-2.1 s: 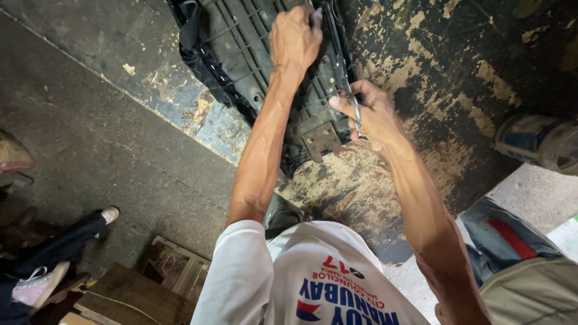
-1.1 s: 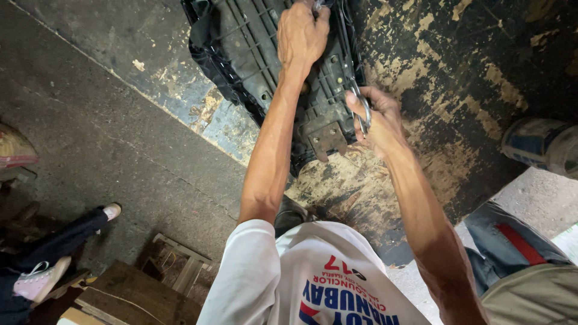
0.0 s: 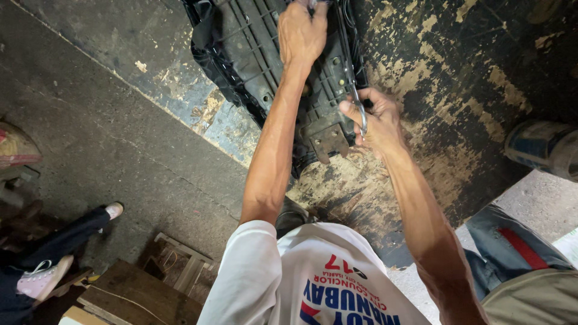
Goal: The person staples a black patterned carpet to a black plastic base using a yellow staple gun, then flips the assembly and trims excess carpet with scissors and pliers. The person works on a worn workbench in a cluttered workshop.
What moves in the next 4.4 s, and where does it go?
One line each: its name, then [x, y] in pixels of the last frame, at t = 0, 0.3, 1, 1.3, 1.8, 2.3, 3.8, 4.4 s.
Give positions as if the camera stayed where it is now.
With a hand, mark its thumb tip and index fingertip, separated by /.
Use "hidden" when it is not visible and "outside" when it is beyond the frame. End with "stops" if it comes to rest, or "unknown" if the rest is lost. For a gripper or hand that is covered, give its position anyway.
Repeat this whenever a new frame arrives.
silver metal scissors: [354, 88] [357, 89] [357, 78] [359, 72] [354, 41] [344, 13] outside outside
strip of black cover material with clear plastic: [312, 4] [314, 3] [314, 2] [318, 3] [314, 4] [308, 11] [298, 15] [300, 13]
left hand: [323, 2]/[315, 3] [321, 0]/[314, 5] [318, 3]/[311, 5] [321, 4]/[315, 3] [315, 3]/[311, 15] [302, 12]/[304, 20] [283, 26]/[291, 36] [286, 27]/[293, 39]
right hand: [342, 105]/[348, 104] [349, 101]/[351, 104] [348, 92]/[351, 93] [350, 81]/[352, 84] [347, 56]/[353, 61] [336, 24]/[345, 32] outside/[338, 4] outside

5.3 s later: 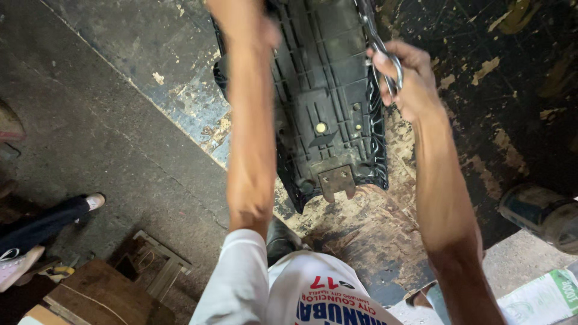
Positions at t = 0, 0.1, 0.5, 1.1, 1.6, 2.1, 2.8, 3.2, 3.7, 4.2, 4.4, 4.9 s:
black plastic seat base with patterned cover: [305, 54] [305, 54] [305, 54] [302, 54] [317, 98] [312, 128] stops
silver metal scissors: [377, 41] [384, 47] [416, 52] [402, 60] [397, 135] [354, 183] [358, 191] [349, 195] [346, 192] [341, 203] stops
strip of black cover material with clear plastic: [280, 20] [275, 16] outside [285, 17] [285, 17] [285, 17] [305, 106] [312, 105] stops
right hand: [374, 55]/[370, 57] [382, 64]/[378, 63] [391, 71]/[402, 66] [387, 78]/[396, 78] [374, 152]/[378, 155] [332, 186]/[337, 191] [339, 206]/[344, 199] [334, 205]/[337, 197] [334, 202]/[334, 195] [326, 216]/[329, 205] stops

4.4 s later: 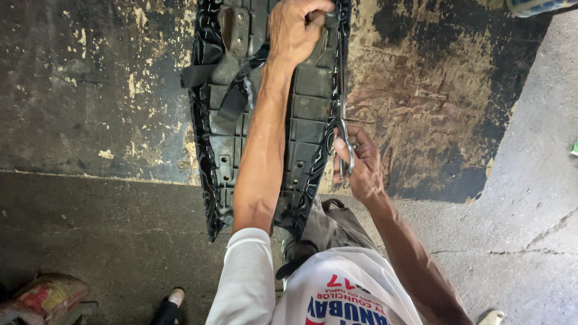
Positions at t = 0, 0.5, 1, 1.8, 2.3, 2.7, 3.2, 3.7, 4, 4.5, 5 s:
silver metal scissors: [342, 119] [343, 119] [344, 122] [406, 80] [408, 62] stops
strip of black cover material with clear plastic: [255, 61] [252, 62] [253, 65] [257, 59] [258, 73] [254, 74] [254, 71] [256, 76] [260, 75] [255, 68] [255, 67]
left hand: [321, 12]/[327, 7] [334, 20]/[331, 15] [330, 15]/[324, 14] [333, 20]/[326, 20] [335, 23]/[328, 26] [334, 29]/[328, 30] [335, 32]/[326, 31] [336, 25]/[328, 24] [331, 20]/[332, 17] [332, 22]/[328, 14] [331, 11]/[329, 3]
right hand: [337, 141]/[336, 132] [337, 137]/[335, 128] [338, 141]/[337, 130] [383, 102]/[402, 96] [386, 0]/outside unknown

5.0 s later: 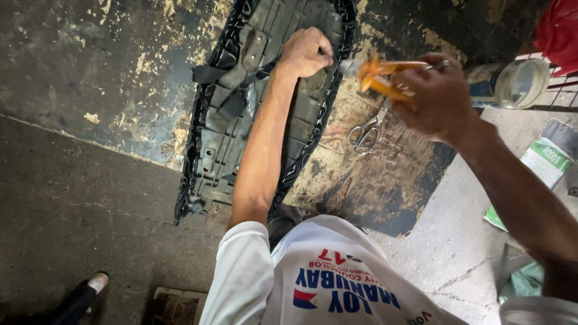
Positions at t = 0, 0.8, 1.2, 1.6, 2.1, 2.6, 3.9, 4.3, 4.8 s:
orange-handled cutting pliers: [379, 74] [348, 67] [362, 69] [455, 164] [450, 165] [400, 73] [353, 68] [357, 70] [354, 73]
left hand: [330, 62]/[330, 55] [327, 56]/[332, 52] [329, 53]/[332, 49] [329, 72]/[327, 62] [327, 71]/[324, 62] [332, 66]/[329, 57] [341, 56]/[337, 52] stops
right hand: [391, 103]/[393, 82] [360, 77]/[366, 59] [371, 80]/[372, 69] [448, 178]/[463, 170] [422, 180]/[452, 166] [394, 113]/[407, 94] [368, 78]/[362, 54] [383, 84]/[372, 62] [372, 87]/[370, 66]

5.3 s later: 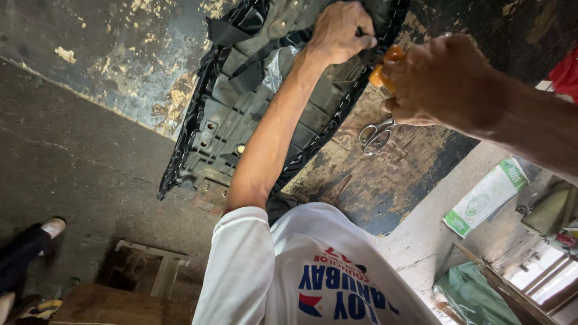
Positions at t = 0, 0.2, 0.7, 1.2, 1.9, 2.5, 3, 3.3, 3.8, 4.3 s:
orange-handled cutting pliers: [386, 67] [386, 67] [386, 68] [389, 69] [390, 69] [391, 69] [447, 84] [431, 152] [427, 126] [406, 59]
left hand: [373, 42]/[369, 35] [372, 42]/[369, 36] [373, 42]/[369, 36] [374, 41]/[371, 35] [376, 41]/[370, 35] [375, 39]/[370, 36] [367, 46]/[365, 40] [364, 61]/[364, 46] [363, 52]/[363, 40] [367, 48]/[366, 39]
right hand: [388, 101]/[421, 80] [387, 102]/[411, 73] [403, 95]/[415, 67] [416, 96]/[415, 72] [416, 97]/[421, 72] [408, 100]/[419, 76] [441, 119]/[445, 107] [415, 171]/[423, 166] [421, 156]/[429, 145] [432, 100]/[422, 55]

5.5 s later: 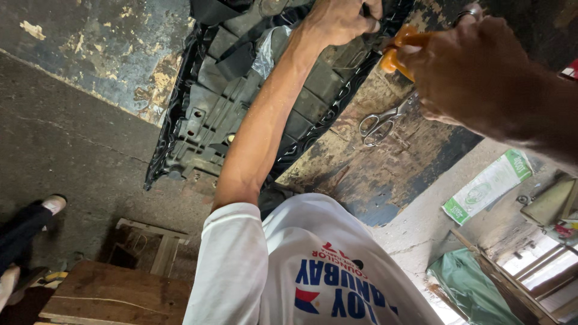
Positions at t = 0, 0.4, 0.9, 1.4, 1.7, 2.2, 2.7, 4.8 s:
orange-handled cutting pliers: [399, 51] [398, 54] [399, 53] [408, 60] [443, 68] [463, 145] [438, 188] hidden
strip of black cover material with clear plastic: [268, 40] [269, 39] [268, 39] [266, 39] [264, 37] [280, 30] [285, 33] [280, 21]
left hand: [378, 26]/[377, 18] [377, 27]/[375, 18] [378, 26]/[375, 18] [378, 22]/[377, 16] [373, 26]/[370, 19] [370, 68]/[355, 59] [357, 67]/[352, 49] [338, 51]/[340, 43]
right hand: [419, 92]/[421, 41] [419, 83]/[422, 46] [408, 72]/[422, 53] [417, 88]/[425, 69] [446, 99]/[454, 94] [463, 186]/[458, 170] [419, 197]/[431, 194] unknown

